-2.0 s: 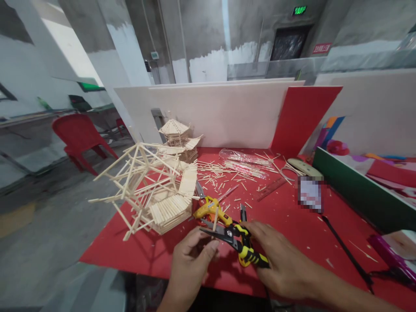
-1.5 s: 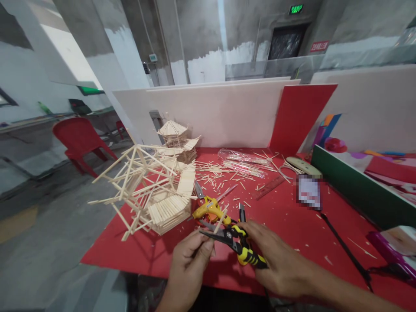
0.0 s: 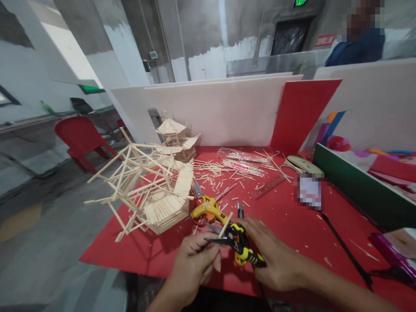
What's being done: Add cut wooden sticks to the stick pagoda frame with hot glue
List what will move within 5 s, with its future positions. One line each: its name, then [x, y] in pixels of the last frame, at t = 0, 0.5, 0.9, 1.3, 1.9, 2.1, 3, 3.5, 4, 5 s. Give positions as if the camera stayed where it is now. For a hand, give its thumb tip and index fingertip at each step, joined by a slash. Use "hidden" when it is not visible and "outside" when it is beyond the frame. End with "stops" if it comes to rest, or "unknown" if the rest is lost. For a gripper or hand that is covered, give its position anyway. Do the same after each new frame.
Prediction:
yellow and black snips: [238, 244] [241, 249] [241, 245] [254, 253] [276, 223] [273, 224] [280, 227] stops
wooden stick: [223, 230] [227, 238] [226, 230] [223, 228] hidden hidden [203, 231] [163, 255] [131, 239] [138, 223]
left hand: [221, 243]/[222, 256] [224, 254]/[229, 258] [225, 240]/[229, 251] [223, 235]/[226, 250] [244, 180]/[238, 176] [247, 188]/[243, 185] [206, 232]/[204, 225] [164, 240]/[164, 244] [145, 253]/[147, 255] [139, 218]/[142, 227]
right hand: [254, 266]/[234, 224] [261, 269]/[234, 230] [259, 270]/[236, 229] [282, 306]/[246, 277] [293, 252]/[268, 227] [289, 252]/[266, 229] [262, 227]/[262, 215] [176, 266]/[163, 265] [143, 246]/[131, 245] [140, 237]/[134, 232]

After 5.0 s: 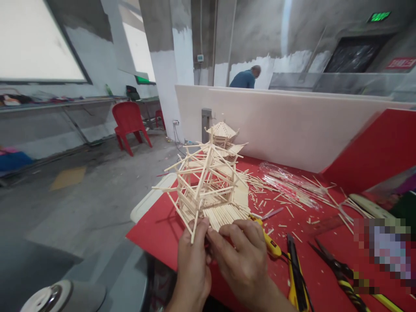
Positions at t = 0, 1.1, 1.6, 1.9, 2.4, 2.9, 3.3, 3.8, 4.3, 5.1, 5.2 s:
yellow hot glue gun: [263, 234] [263, 234] [264, 223] [308, 211] [254, 205] [233, 204] [229, 207] [230, 208] [246, 225] [289, 210] [276, 220]
wooden stick: [208, 222] hidden hidden hidden hidden [205, 231] [200, 235] [199, 240] [202, 248] [206, 244] [208, 245]
left hand: [210, 217]/[206, 225] [214, 215]/[209, 222] [212, 216]/[208, 226] [211, 216]/[208, 227] [212, 220]/[209, 229] [210, 238]/[208, 238] [207, 243]/[203, 245] [205, 247]/[201, 248] [205, 243]/[203, 250] [208, 234]/[207, 245] [209, 232]/[207, 242]
right hand: [214, 239]/[208, 231] [280, 233]/[274, 226] [272, 235]/[270, 232] [306, 229]/[307, 218] [249, 220]/[266, 222] [239, 217]/[248, 210] [239, 218]/[241, 212] [238, 216]/[241, 207] [253, 239]/[256, 230] [282, 224]/[292, 228] [278, 227]/[285, 231]

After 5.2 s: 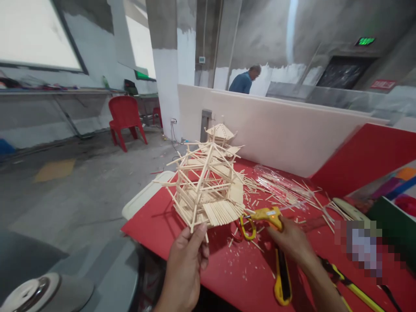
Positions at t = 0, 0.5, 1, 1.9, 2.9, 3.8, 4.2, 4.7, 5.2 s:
yellow hot glue gun: [268, 218] [260, 222] stops
wooden stick: [206, 235] [208, 232] [206, 217] [206, 213] stops
left hand: [208, 223]/[205, 233] [210, 222]/[203, 235] [208, 217]/[202, 228] [210, 210]/[205, 215] [211, 210]/[206, 217] [211, 211]/[205, 219] [210, 211]/[204, 218] [210, 211]/[205, 217] [210, 211]/[204, 213]
right hand: [269, 224]/[275, 228] [221, 243]/[214, 239] [214, 234]/[210, 227] [213, 232]/[210, 223] [224, 235]/[218, 230] [217, 230]/[217, 227] [216, 231]/[214, 225] stops

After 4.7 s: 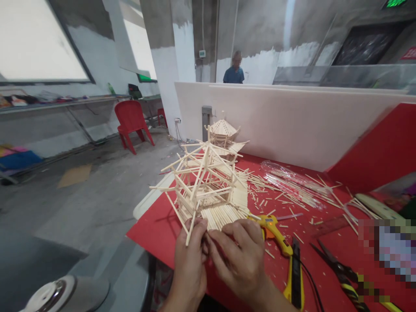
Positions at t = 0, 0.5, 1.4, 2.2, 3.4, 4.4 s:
left hand: [208, 220]/[203, 226] [208, 220]/[203, 221] [207, 223]/[202, 217] [207, 226]/[203, 219] [224, 249]/[223, 244] [281, 233]/[271, 230]
right hand: [214, 239]/[210, 234] [214, 240]/[210, 234] [282, 218]/[278, 210] [277, 226]/[276, 221] [296, 240]/[287, 230] [284, 194]/[283, 189]

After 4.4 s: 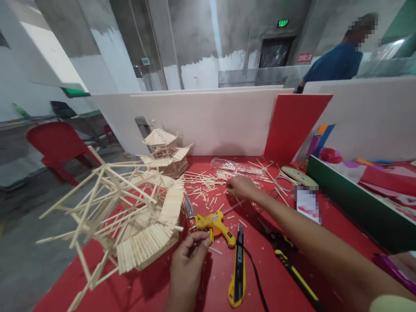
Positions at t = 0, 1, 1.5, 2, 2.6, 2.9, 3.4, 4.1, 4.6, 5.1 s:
wooden stick: hidden [223, 181] [215, 196] [218, 197] hidden hidden hidden hidden hidden hidden
left hand: [211, 239]/[208, 237] [225, 244]/[223, 245] [217, 238]/[208, 219] [218, 236]/[217, 230] [223, 288]/outside outside outside unknown
right hand: [227, 192]/[227, 186] [224, 191]/[222, 191] [218, 196]/[219, 191] [217, 183]/[218, 178] [261, 247]/[262, 251] [200, 301]/[188, 280] outside outside outside outside/[177, 311]

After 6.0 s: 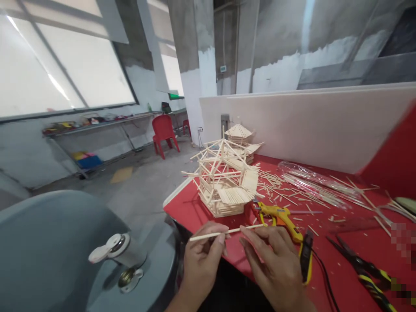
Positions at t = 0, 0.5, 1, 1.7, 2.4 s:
long wooden stick: [228, 231] [243, 240] [225, 225] [225, 220] [226, 220]
left hand: [225, 232]/[229, 230] [212, 218]/[211, 223] [218, 200]/[216, 209] [219, 199]/[216, 209] [221, 201]/[220, 207]
right hand: [249, 240]/[241, 227] [240, 235]/[233, 223] [221, 222]/[217, 209] [225, 220]/[218, 208] [225, 218]/[218, 206]

